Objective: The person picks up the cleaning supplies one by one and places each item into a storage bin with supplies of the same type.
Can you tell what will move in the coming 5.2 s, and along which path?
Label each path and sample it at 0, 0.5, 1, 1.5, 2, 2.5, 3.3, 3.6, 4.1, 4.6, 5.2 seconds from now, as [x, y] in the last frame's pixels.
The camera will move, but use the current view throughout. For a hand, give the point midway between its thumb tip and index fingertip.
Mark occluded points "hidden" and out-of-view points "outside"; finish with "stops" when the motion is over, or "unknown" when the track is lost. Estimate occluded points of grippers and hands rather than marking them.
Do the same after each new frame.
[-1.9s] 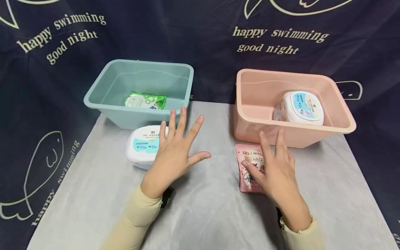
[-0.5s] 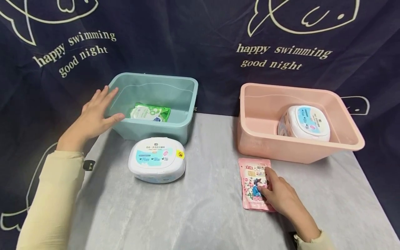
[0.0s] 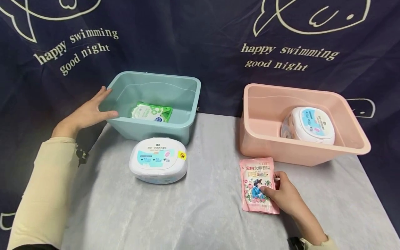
pink detergent pouch: [259, 185] [257, 185] [255, 186] [254, 185] [249, 179] [245, 172] [233, 165] [228, 161] [220, 150] [211, 137] [206, 128]
right hand: [270, 183] [266, 178] [262, 182] [262, 180] [258, 174] [255, 168] [242, 163] [237, 158] [230, 147] [221, 132] [216, 121]

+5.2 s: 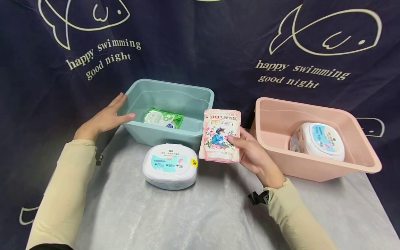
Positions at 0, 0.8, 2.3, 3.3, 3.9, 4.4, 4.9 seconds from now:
pink detergent pouch: [221, 136] [221, 131] [213, 119] [196, 109] [188, 125] stops
right hand: [230, 130] [230, 126] [222, 113] [205, 103] [202, 100] [205, 103] [237, 99]

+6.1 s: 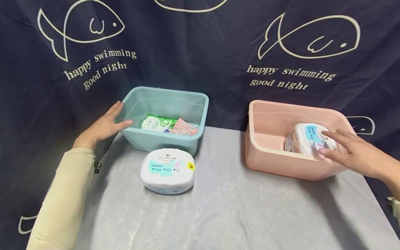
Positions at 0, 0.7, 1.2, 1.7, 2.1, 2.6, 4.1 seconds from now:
white laundry pod box with blue label: [168, 171] [168, 171] [168, 171] [172, 172] [183, 173] [207, 169] [279, 117]
right hand: [327, 141] [353, 143] [354, 144] stops

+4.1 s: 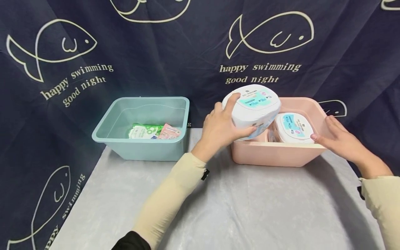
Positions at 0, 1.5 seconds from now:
white laundry pod box with blue label: [252, 111] [260, 130]
left hand: [252, 110] [271, 129]

